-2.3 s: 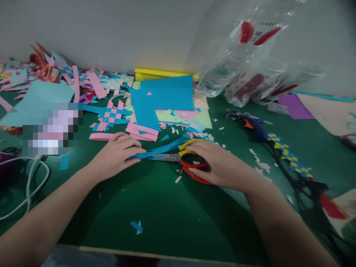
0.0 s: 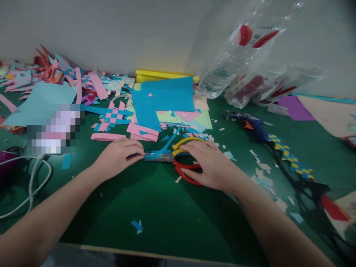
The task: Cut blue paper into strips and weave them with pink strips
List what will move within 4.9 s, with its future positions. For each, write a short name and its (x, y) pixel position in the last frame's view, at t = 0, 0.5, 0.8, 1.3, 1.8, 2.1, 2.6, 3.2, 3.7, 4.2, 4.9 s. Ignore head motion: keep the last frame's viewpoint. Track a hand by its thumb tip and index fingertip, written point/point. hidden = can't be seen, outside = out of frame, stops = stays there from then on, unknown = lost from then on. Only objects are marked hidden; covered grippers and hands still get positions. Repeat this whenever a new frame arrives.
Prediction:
red and yellow scissors: (175, 157) (177, 158) (179, 158) (227, 122) (202, 136) (190, 142) (197, 135) stops
narrow blue paper strip: (162, 151) (162, 153) (163, 151) (135, 108) (113, 108) (97, 99) (99, 131) (146, 159) (115, 154) (124, 162) (120, 174)
left hand: (143, 155)/(143, 158) (142, 154)/(143, 156) (141, 153)/(142, 156) (119, 123)/(119, 127) (119, 124)/(112, 125) (127, 132)/(123, 129) (135, 141)/(131, 142) (132, 134)/(138, 128) (126, 129)/(128, 121) (120, 123)/(118, 128) (130, 134)/(126, 139)
right hand: (181, 168)/(176, 151) (182, 169)/(177, 152) (185, 168)/(181, 152) (216, 138)/(221, 122) (195, 151)/(201, 136) (185, 158)/(193, 138) (190, 151)/(202, 132) (193, 149)/(205, 131) stops

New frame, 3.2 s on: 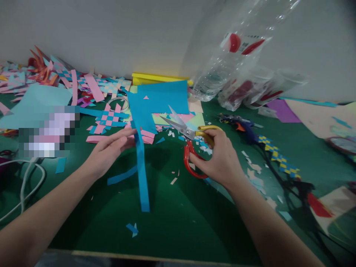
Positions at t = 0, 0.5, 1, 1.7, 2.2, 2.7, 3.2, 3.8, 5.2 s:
red and yellow scissors: (193, 136) (192, 136) (193, 135) (192, 136) (191, 136) (191, 136) (193, 136) (193, 136) (186, 145)
narrow blue paper strip: (141, 162) (110, 157) (120, 165) (116, 176) (126, 179) (130, 176) (134, 183) (122, 181) (125, 173)
left hand: (127, 137)/(134, 131) (122, 132)/(123, 124) (115, 126)/(114, 131) (126, 137)/(122, 142) (138, 159)/(136, 132) (144, 174)/(145, 155) (141, 170)/(151, 155) (133, 166)/(140, 167) (136, 166)/(144, 164)
right hand: (188, 151)/(198, 133) (187, 151)/(198, 134) (189, 150)/(199, 133) (188, 151)/(199, 134) (188, 150)/(200, 134) (188, 151)/(197, 135) (189, 150)/(198, 134) (189, 149)/(199, 133) (188, 156)/(191, 140)

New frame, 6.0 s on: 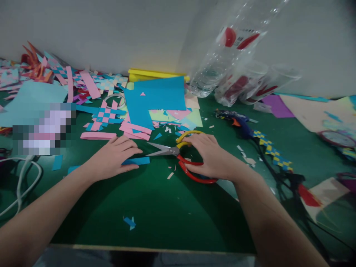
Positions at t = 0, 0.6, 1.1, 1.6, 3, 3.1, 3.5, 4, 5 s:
red and yellow scissors: (179, 151) (176, 156) (174, 156) (177, 157) (185, 144) (186, 143) (181, 150) (177, 155) (175, 159)
narrow blue paper strip: (114, 164) (107, 155) (108, 155) (108, 154) (111, 155) (111, 155) (109, 155) stops
left hand: (138, 166)/(141, 153) (136, 157)/(140, 155) (138, 153)/(143, 151) (137, 155)/(144, 157) (136, 153)/(145, 141) (138, 153)/(142, 145) (138, 154)/(140, 150) (139, 152)/(141, 147) (137, 152)/(145, 152)
right hand: (184, 162)/(181, 145) (182, 164)/(178, 148) (182, 164)/(174, 149) (185, 165)/(177, 151) (189, 154)/(186, 138) (187, 155)/(188, 136) (185, 159)/(182, 143) (183, 164)/(179, 147) (183, 167)/(173, 151)

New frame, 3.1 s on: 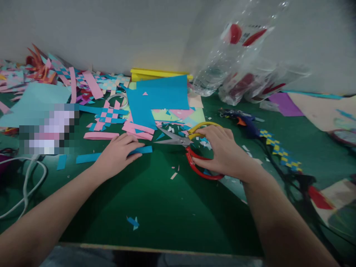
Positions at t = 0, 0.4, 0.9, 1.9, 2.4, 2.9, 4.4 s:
red and yellow scissors: (189, 142) (184, 150) (180, 155) (178, 159) (177, 160) (174, 160) (181, 155)
left hand: (140, 153)/(144, 145) (141, 154)/(143, 150) (142, 152)/(144, 147) (140, 152)/(148, 151) (137, 152)/(148, 159) (133, 150)/(150, 159) (133, 145)/(140, 139)
right hand: (191, 155)/(191, 136) (189, 159)/(186, 143) (187, 164)/(182, 147) (186, 167)/(176, 151) (185, 168)/(176, 153) (182, 169)/(174, 154) (189, 163)/(182, 150)

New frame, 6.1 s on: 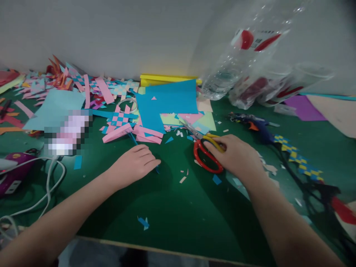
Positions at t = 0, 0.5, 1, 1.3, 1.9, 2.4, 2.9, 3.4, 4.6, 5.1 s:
narrow blue paper strip: (143, 152) (158, 105) (135, 60) (128, 78) stops
wide blue paper piece: (150, 114) (150, 114) (150, 114) (150, 114) (151, 111) (148, 105) (150, 102) (160, 69) (154, 137) (145, 135)
left hand: (152, 162)/(160, 163) (155, 101)/(157, 104) (139, 82)/(141, 61) (115, 105)/(110, 106) (157, 126)/(151, 112) (165, 119)/(155, 110) (156, 115)/(156, 108) (151, 69)/(153, 69) (146, 133)/(149, 131) (134, 125)/(135, 128)
right hand: (205, 144)/(209, 144) (205, 144)/(209, 142) (206, 142)/(210, 140) (206, 143)/(209, 140) (206, 143)/(210, 140) (206, 143)/(210, 140) (206, 144)/(210, 140) (208, 145)/(212, 143) (169, 147)/(164, 137) (158, 149)/(153, 147)

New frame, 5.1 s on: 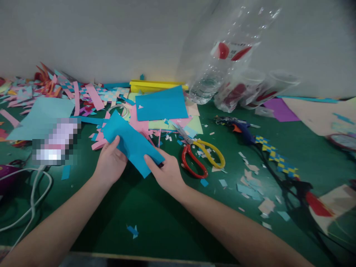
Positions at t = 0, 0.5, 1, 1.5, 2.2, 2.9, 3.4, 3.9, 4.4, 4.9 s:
wide blue paper piece: (132, 143) (123, 146) (126, 145) (123, 157) (143, 168) (160, 134) (166, 131) (174, 135) (177, 136) (177, 137)
left hand: (121, 133)/(122, 136) (108, 129)/(109, 125) (121, 134)/(126, 126) (117, 131)/(121, 135) (150, 175)/(152, 163) (148, 161)/(147, 161) (142, 153)/(138, 149) (142, 152)/(140, 153) stops
right hand: (145, 157)/(140, 154) (145, 168)/(134, 151) (147, 168)/(136, 146) (137, 193)/(124, 171) (147, 149)/(146, 151) (149, 146)/(148, 147) (153, 142)/(153, 134) (145, 148)/(149, 148) stops

